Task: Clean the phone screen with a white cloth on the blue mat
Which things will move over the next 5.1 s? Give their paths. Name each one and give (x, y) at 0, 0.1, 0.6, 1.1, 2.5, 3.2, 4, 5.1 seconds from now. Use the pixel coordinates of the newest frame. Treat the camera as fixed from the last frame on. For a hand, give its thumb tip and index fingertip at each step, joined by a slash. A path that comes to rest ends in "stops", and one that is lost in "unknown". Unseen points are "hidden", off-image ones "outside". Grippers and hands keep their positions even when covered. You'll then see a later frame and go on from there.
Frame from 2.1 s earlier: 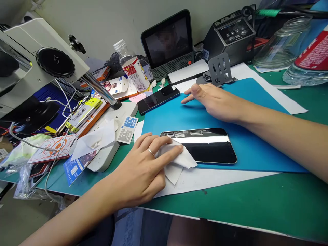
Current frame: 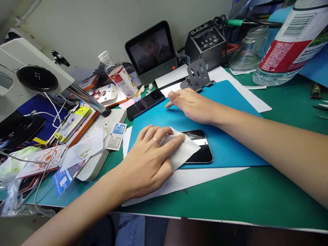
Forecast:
white cleaning cloth: (183, 150) (191, 145) (193, 146) (203, 147) (161, 154) (157, 159) (190, 163) (199, 138)
left hand: (169, 156)/(187, 138) (173, 154)/(190, 137) (175, 154)/(192, 137) (185, 156)/(203, 139) (167, 179)/(163, 141) (162, 188)/(158, 147) (206, 202)/(186, 151) (224, 154)/(189, 126)

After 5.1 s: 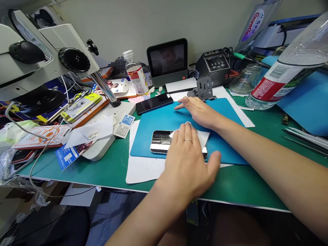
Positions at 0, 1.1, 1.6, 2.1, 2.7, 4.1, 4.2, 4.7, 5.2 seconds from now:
white cleaning cloth: (199, 139) (163, 147) (200, 153) (159, 104) (152, 112) (141, 107) stops
silver-edged smartphone: (170, 142) (170, 142) (170, 142) (170, 142) (168, 144) (170, 131) (170, 132) (171, 133) (173, 139)
left hand: (216, 152)/(192, 128) (167, 165)/(159, 138) (202, 169)/(196, 146) (155, 107)/(159, 101) (150, 124)/(158, 120) (169, 152)/(168, 107) (169, 153)/(167, 107) (168, 158)/(166, 108) (166, 166)/(169, 113)
right hand: (182, 97)/(174, 112) (182, 95)/(174, 110) (182, 95)/(174, 111) (172, 110)/(171, 112) (159, 154)/(156, 137) (163, 159)/(156, 106) (162, 161)/(157, 107) (160, 166)/(159, 110) (160, 180)/(160, 114)

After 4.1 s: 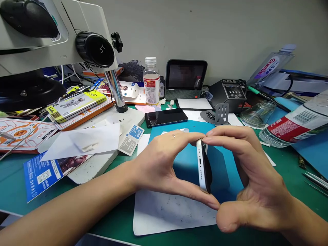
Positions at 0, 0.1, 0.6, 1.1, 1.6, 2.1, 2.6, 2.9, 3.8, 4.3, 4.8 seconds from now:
silver-edged smartphone: (204, 166) (204, 167) (205, 169) (208, 177) (210, 183) (209, 185) (209, 187) (208, 187) (197, 164) (195, 154) (197, 155)
clear screen protector: (220, 169) (220, 170) (221, 171) (222, 176) (223, 179) (223, 180) (223, 181) (223, 182) (216, 165) (214, 157) (215, 158)
left hand: (222, 209)/(219, 141) (221, 211)/(221, 141) (217, 217)/(222, 144) (221, 236)/(226, 152) (224, 243)/(233, 162) outside/(229, 162) outside/(237, 167) outside/(235, 167) (209, 208)/(207, 145) (201, 181)/(199, 137) (204, 184)/(201, 136)
right hand: (218, 225)/(205, 137) (218, 229)/(206, 138) (214, 237)/(209, 143) outside/(213, 150) outside/(219, 154) outside/(220, 157) outside/(221, 160) outside/(222, 161) (208, 220)/(207, 142) (198, 181)/(199, 139) (200, 179)/(200, 139)

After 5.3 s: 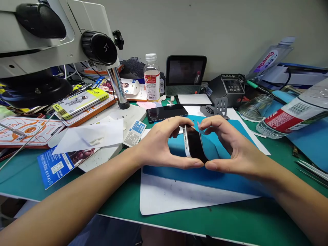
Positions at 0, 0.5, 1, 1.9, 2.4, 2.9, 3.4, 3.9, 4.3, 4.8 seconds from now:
white cleaning cloth: (185, 129) (185, 129) (185, 129) (185, 129) (191, 130) (223, 134) (212, 142) (215, 170) (217, 184) (232, 187)
silver-edged smartphone: (194, 145) (207, 155) (207, 160) (214, 166) stops
clear screen protector: (210, 147) (225, 126) (218, 130) (220, 135) stops
left hand: (200, 165)/(195, 128) (196, 168)/(197, 133) (194, 164)/(195, 143) (172, 120)/(173, 124) (183, 130)/(183, 129) (190, 118)/(184, 124) (186, 130)/(182, 135) (196, 179)/(198, 153) (208, 188)/(197, 155) (218, 195)/(203, 157)
right hand: (203, 161)/(201, 130) (250, 102)/(238, 87) (248, 124)/(245, 109) (195, 125)/(189, 119) (199, 123)/(196, 125) (223, 118)/(212, 119) (215, 138)/(204, 138) (193, 192)/(191, 149) (192, 209)/(192, 155) (204, 218)/(202, 158)

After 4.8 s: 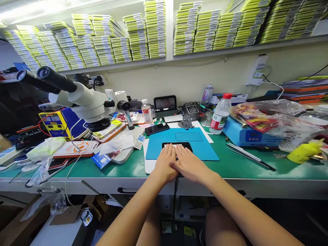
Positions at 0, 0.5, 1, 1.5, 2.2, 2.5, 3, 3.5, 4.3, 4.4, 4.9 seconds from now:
white cleaning cloth: (174, 146) (177, 146) (179, 146) (182, 147) (166, 145) (168, 145) (174, 143) (179, 144) (185, 145) (186, 142) (187, 148)
left hand: (180, 159)/(175, 146) (189, 157)/(183, 144) (193, 158)/(187, 144) (188, 163)/(182, 147) (172, 157)/(169, 144) (175, 156)/(171, 144) (183, 157)/(178, 144) (188, 156)/(183, 143) (193, 158)/(186, 144) (193, 158)/(187, 144) (196, 165)/(188, 148)
right hand: (169, 161)/(174, 147) (177, 156)/(179, 144) (182, 156)/(184, 144) (176, 161)/(179, 147) (158, 155)/(164, 143) (163, 155)/(167, 143) (170, 155)/(173, 143) (178, 154)/(180, 143) (182, 155)/(184, 143) (182, 155)/(184, 144) (184, 162)/(186, 148)

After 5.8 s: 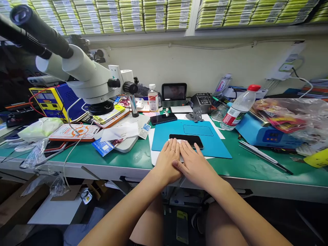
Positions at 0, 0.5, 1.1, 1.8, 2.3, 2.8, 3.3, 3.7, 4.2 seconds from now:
white cleaning cloth: (179, 141) hidden hidden (202, 141) (191, 143) (176, 139) (180, 134) (188, 138) (199, 144)
left hand: (186, 162)/(180, 143) (176, 145)/(173, 133) (188, 146)/(184, 134) (210, 159)/(203, 142) (197, 164)/(193, 145) (180, 157)/(178, 140) (184, 146)/(180, 134) (206, 152)/(200, 139) (203, 165)/(199, 146)
right hand: (172, 162)/(176, 143) (165, 140)/(170, 133) (179, 140)/(179, 134) (198, 154)/(198, 141) (183, 160)/(188, 145) (168, 151)/(174, 139) (175, 141)/(178, 133) (197, 147)/(196, 136) (194, 158)/(194, 145)

